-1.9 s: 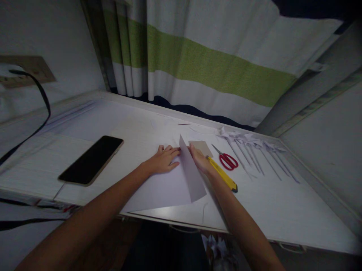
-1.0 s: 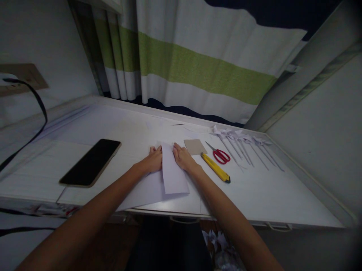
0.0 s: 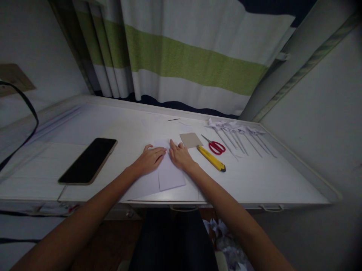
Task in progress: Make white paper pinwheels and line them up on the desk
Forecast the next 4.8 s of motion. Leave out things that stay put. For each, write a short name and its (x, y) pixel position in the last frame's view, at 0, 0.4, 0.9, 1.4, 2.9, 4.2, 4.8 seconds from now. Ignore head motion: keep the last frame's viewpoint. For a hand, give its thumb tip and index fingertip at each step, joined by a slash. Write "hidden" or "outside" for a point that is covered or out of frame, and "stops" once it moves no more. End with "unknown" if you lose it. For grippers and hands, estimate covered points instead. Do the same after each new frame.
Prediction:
folded white paper sheet: (159, 173) (159, 173) (159, 172) (159, 173) (163, 174) (168, 169) (177, 174)
left hand: (163, 157)/(168, 155) (164, 156)/(167, 156) (172, 152)/(179, 150) (172, 147)/(175, 144) (175, 164)/(178, 155) (163, 141)/(165, 141) (185, 165)/(189, 159)
right hand: (170, 151)/(171, 140) (174, 158)/(174, 146) (173, 158)/(175, 145) (175, 161)/(174, 148) (197, 191)/(185, 181) (193, 155)/(186, 160) (194, 160)/(190, 156)

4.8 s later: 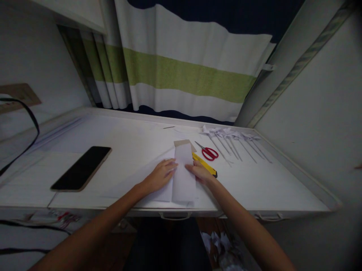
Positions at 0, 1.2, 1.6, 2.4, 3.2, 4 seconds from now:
folded white paper sheet: (167, 181) (174, 155) (177, 150) (186, 125) (164, 127) (160, 123)
red-handled scissors: (206, 152) (206, 152) (206, 152) (206, 152) hidden (190, 166)
left hand: (174, 171)/(180, 165) (162, 131)/(161, 129) (169, 134)/(157, 120) (186, 137)/(186, 145) (170, 139)/(171, 147) (170, 138)/(171, 145)
right hand: (184, 167)/(181, 162) (196, 143)/(193, 140) (193, 145)/(192, 141) (198, 137)/(196, 136) unknown

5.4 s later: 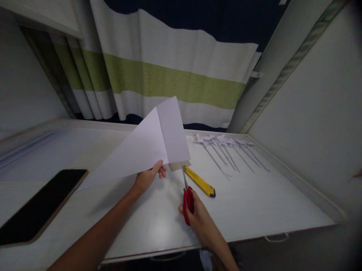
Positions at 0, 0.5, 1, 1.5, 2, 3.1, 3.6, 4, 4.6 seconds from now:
folded white paper sheet: (148, 145) (147, 146) (151, 147) (152, 148) (152, 148) (153, 148) (151, 152) (142, 191) (145, 213)
red-handled scissors: (187, 197) (181, 195) (178, 186) (178, 185) (177, 184) (177, 185) (177, 186) (178, 235) outside
left hand: (164, 162)/(166, 171) (165, 162)/(167, 172) (166, 165)/(168, 176) (168, 167)/(169, 177) (168, 168)/(169, 177) (167, 167)/(167, 179) (167, 168)/(167, 181) (165, 203)/(166, 224) (171, 241)/(175, 269)
right hand: (180, 206)/(184, 188) (185, 197)/(171, 201) (183, 185)/(166, 195) (183, 182)/(167, 191) (182, 181)/(166, 191) (178, 181)/(167, 194) (177, 182)/(166, 193) (180, 228)/(166, 246) outside

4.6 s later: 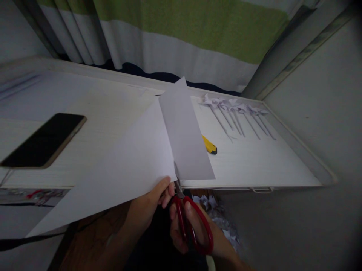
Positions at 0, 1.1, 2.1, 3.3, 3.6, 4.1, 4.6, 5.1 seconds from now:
folded white paper sheet: (144, 154) (150, 152) (150, 152) (163, 147) (160, 150) (147, 153) (144, 151) (149, 138)
red-handled scissors: (184, 205) (186, 202) (188, 206) (206, 187) (208, 190) (255, 203) (201, 205) (206, 166)
left hand: (169, 178)/(172, 196) (172, 176)/(172, 196) (174, 178)/(173, 199) (175, 172)/(174, 192) (173, 171)/(168, 178) (168, 170)/(169, 191) (164, 169)/(162, 173) (167, 149)/(166, 162)
right hand: (185, 201)/(169, 216) (187, 198)/(170, 216) (185, 204)/(176, 222) (189, 168)/(193, 166) (188, 172)/(193, 181) (251, 205)/(222, 201) (192, 217)/(185, 205) (206, 173)/(205, 160)

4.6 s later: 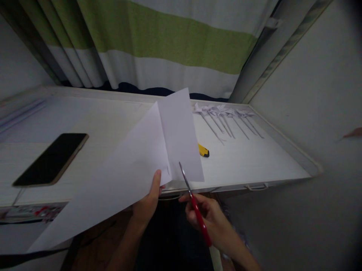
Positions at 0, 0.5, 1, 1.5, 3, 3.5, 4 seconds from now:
folded white paper sheet: (141, 160) (146, 147) (145, 143) (144, 145) (188, 135) (189, 137) (167, 130)
red-handled scissors: (194, 202) (197, 167) (190, 147) (191, 141) hidden hidden hidden
left hand: (160, 174)/(159, 178) (162, 156)/(162, 168) (162, 152)/(163, 158) (162, 154)/(164, 159) (179, 146)/(174, 135) (178, 146)/(173, 136) (164, 144)/(156, 136)
right hand: (186, 212)/(181, 204) (197, 174)/(195, 163) (191, 154)/(189, 147) (187, 146)/(194, 140) unknown

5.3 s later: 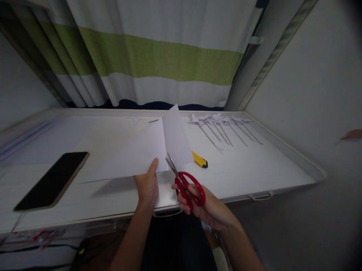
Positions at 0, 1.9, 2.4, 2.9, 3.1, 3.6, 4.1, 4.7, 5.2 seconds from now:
folded white paper sheet: (153, 151) (153, 163) stops
red-handled scissors: (182, 181) (185, 186) (187, 189) stops
left hand: (158, 159)/(145, 151) (166, 174)/(153, 169) (167, 179)/(156, 174) (168, 179)/(158, 178) (168, 179)/(159, 179) (169, 178)/(161, 177) stops
right hand: (188, 185)/(175, 189) (191, 193)/(174, 194) (196, 197)/(177, 198) (196, 200)/(178, 201) (195, 201)/(178, 204) (193, 201)/(182, 214) (192, 199)/(181, 212) (191, 201)/(181, 212) (189, 200)/(177, 206)

